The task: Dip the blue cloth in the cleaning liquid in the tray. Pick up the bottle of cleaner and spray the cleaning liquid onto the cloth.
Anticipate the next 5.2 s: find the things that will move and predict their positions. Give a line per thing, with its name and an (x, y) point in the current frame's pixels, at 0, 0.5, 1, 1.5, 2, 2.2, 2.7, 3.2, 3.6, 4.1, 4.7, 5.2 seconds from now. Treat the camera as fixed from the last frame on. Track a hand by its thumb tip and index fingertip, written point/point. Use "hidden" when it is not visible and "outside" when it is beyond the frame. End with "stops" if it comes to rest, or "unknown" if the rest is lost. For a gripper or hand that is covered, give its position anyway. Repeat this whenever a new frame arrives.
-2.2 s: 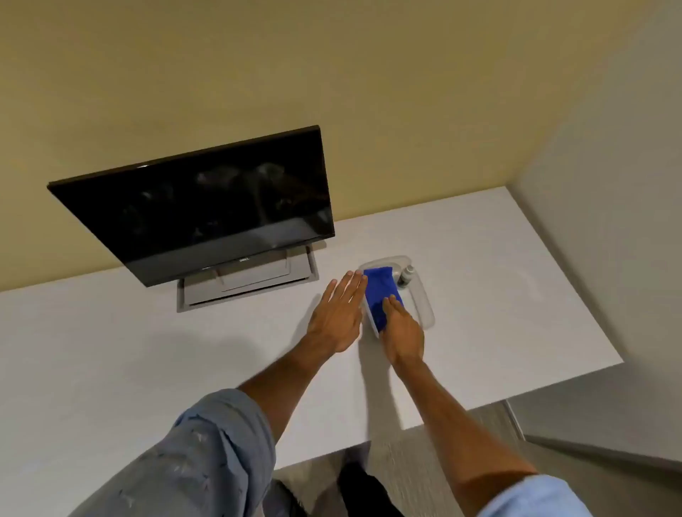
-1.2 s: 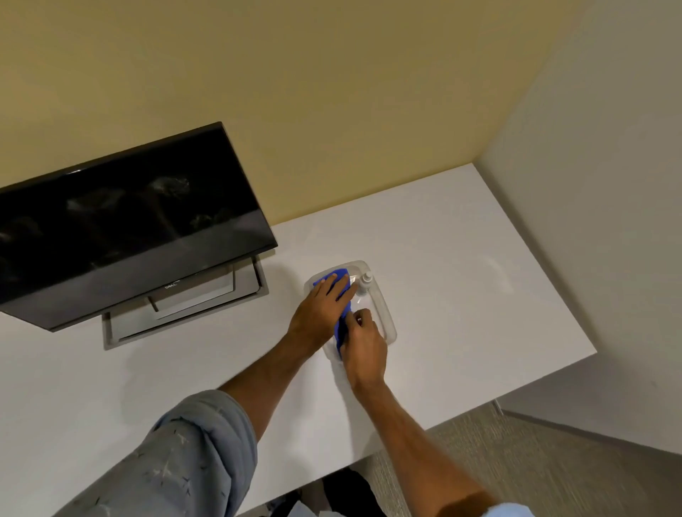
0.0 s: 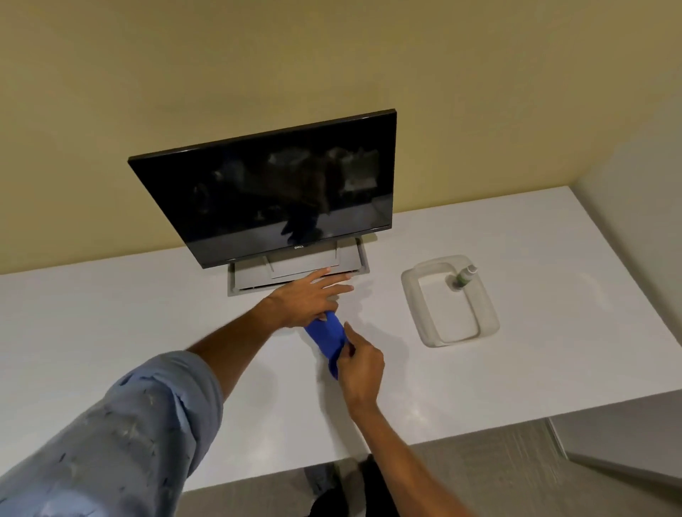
small white spray bottle: (462, 277) (462, 277) (462, 277) (462, 277) (462, 277) (463, 276) (457, 271) (362, 311) (352, 315) (349, 308) (348, 309) (346, 326)
left hand: (324, 318)/(335, 309) (324, 330)/(320, 304) (321, 335)/(310, 309) (310, 340)/(297, 316) stops
right hand: (353, 342)/(343, 338) (336, 348)/(340, 322) (335, 353)/(338, 324) (408, 319)/(404, 298) (462, 274)/(484, 268) (457, 273)/(473, 274) (451, 271)/(463, 268) (367, 306)/(352, 296) (355, 304)/(334, 312) (335, 296)/(357, 320) (336, 301)/(354, 323) (335, 322)/(354, 340)

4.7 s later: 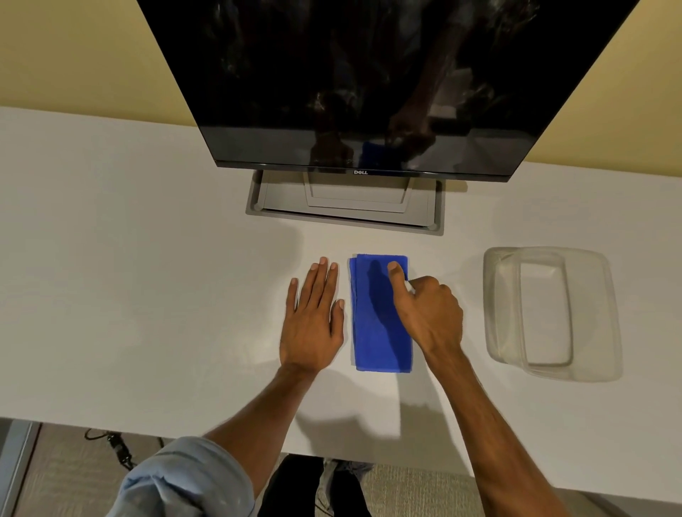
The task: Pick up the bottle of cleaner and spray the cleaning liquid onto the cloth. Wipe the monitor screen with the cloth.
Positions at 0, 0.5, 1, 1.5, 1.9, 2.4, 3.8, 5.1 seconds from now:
blue cloth: (380, 313) (380, 313) (380, 313) (380, 313) (380, 313) (380, 313) (325, 171) (249, 28)
small white spray bottle: (409, 287) (399, 309) (451, 278) (480, 290) (480, 291) (471, 294) stops
left hand: (338, 301)/(330, 266) (338, 301)/(330, 266) (338, 300)/(329, 265) (340, 301)/(330, 266) (340, 302)/(330, 266) (340, 304)/(330, 269) (270, 189)/(263, 127) outside
right hand: (393, 267)/(408, 304) (381, 294)/(399, 325) (443, 281)/(440, 277) (471, 290)/(481, 278) (464, 290)/(483, 275) (442, 350)/(465, 328) (326, 160)/(354, 132) (243, 74)/outside

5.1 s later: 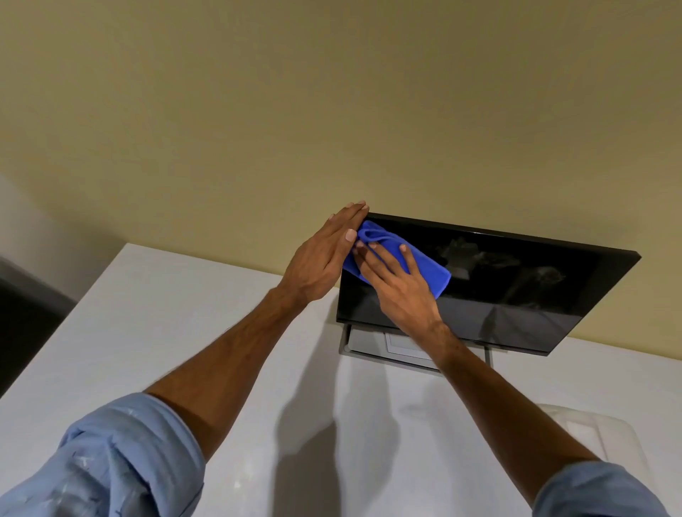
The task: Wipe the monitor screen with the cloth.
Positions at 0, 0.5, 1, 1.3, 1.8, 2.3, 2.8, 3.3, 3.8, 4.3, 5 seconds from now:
blue cloth: (396, 259) (382, 327) (379, 305) (353, 346) (434, 271) (414, 254) (408, 258) (437, 260) (453, 263) (591, 286) (398, 269)
left hand: (350, 230)/(362, 208) (349, 231)/(360, 208) (353, 233)/(363, 207) (357, 234)/(365, 208) (360, 238)/(365, 211) (379, 231)/(379, 211) (373, 226)/(379, 209) (374, 221)/(381, 206) (378, 225)/(387, 209) stops
right hand: (386, 280)/(362, 247) (382, 344)/(347, 323) (373, 322)/(341, 295) (375, 351)/(358, 319) (408, 292)/(445, 253) (389, 270)/(403, 235) (400, 283)/(392, 241) (412, 289)/(435, 237) (442, 296)/(449, 246) (554, 292)/(605, 272) (386, 298)/(372, 258)

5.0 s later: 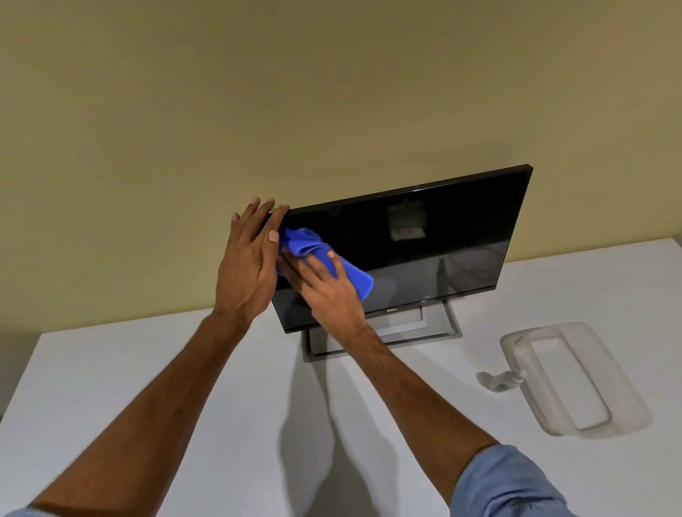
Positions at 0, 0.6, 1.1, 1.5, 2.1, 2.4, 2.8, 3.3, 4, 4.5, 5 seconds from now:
blue cloth: (323, 259) (512, 223) (329, 267) (359, 262) (481, 257) (368, 251) (326, 286) (496, 265) (336, 297) (381, 291) (479, 288)
right hand: (323, 292)/(289, 258) (487, 255)/(526, 208) (324, 303)/(302, 255) (365, 296)/(336, 252) (463, 274)/(496, 245) (354, 286)/(358, 231) (328, 318)/(293, 286) (475, 282)/(513, 247) (313, 327)/(325, 283) (365, 323)/(382, 279) (471, 286)/(505, 266)

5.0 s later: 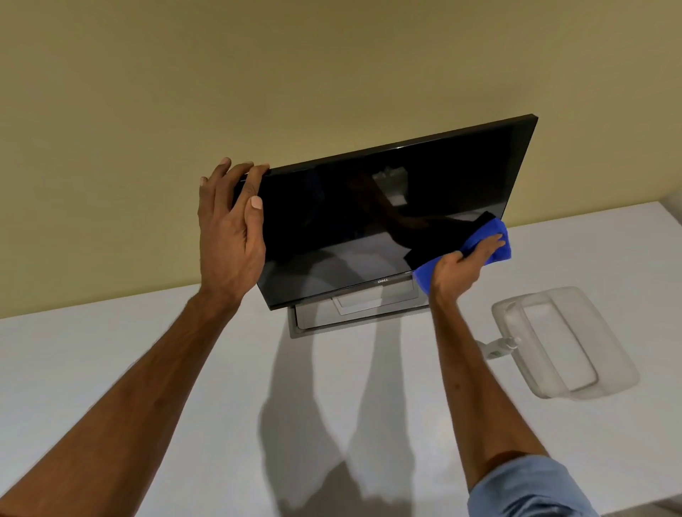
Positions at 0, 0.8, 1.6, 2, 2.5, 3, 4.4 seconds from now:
blue cloth: (469, 254) (359, 277) (325, 274) (327, 276) (382, 181) (285, 181) (287, 209)
left hand: (244, 193)/(257, 163) (240, 194)/(254, 164) (241, 193)/(252, 164) (244, 193)/(253, 163) (209, 194)/(218, 168) (178, 188)/(215, 171) (189, 197)/(208, 174)
right hand: (461, 251)/(495, 229) (343, 292)/(374, 265) (319, 311)/(313, 260) (340, 302)/(296, 276) (367, 221)/(374, 162) (299, 199)/(238, 196) (292, 222)/(243, 212)

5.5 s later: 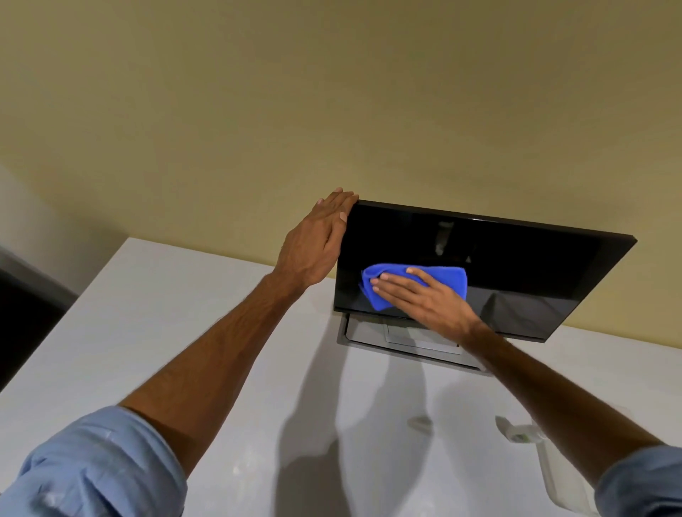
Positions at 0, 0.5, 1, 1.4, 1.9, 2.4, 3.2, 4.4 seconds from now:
blue cloth: (415, 285) (424, 268) (434, 313) (486, 228) (459, 294) (463, 296) (489, 330) (497, 310)
left hand: (338, 212)/(352, 194) (339, 211)/(352, 193) (368, 202)/(374, 193) (414, 208)/(416, 194) (409, 211)/(418, 202) (408, 215)/(418, 203) (410, 219)/(420, 204) (445, 225)/(453, 208)
right hand: (418, 295)/(379, 283) (434, 284)/(392, 262) (443, 323)/(400, 313) (491, 251)/(459, 211) (465, 312)/(426, 290) (466, 308)/(430, 288) (502, 341)/(457, 330) (465, 304)/(513, 295)

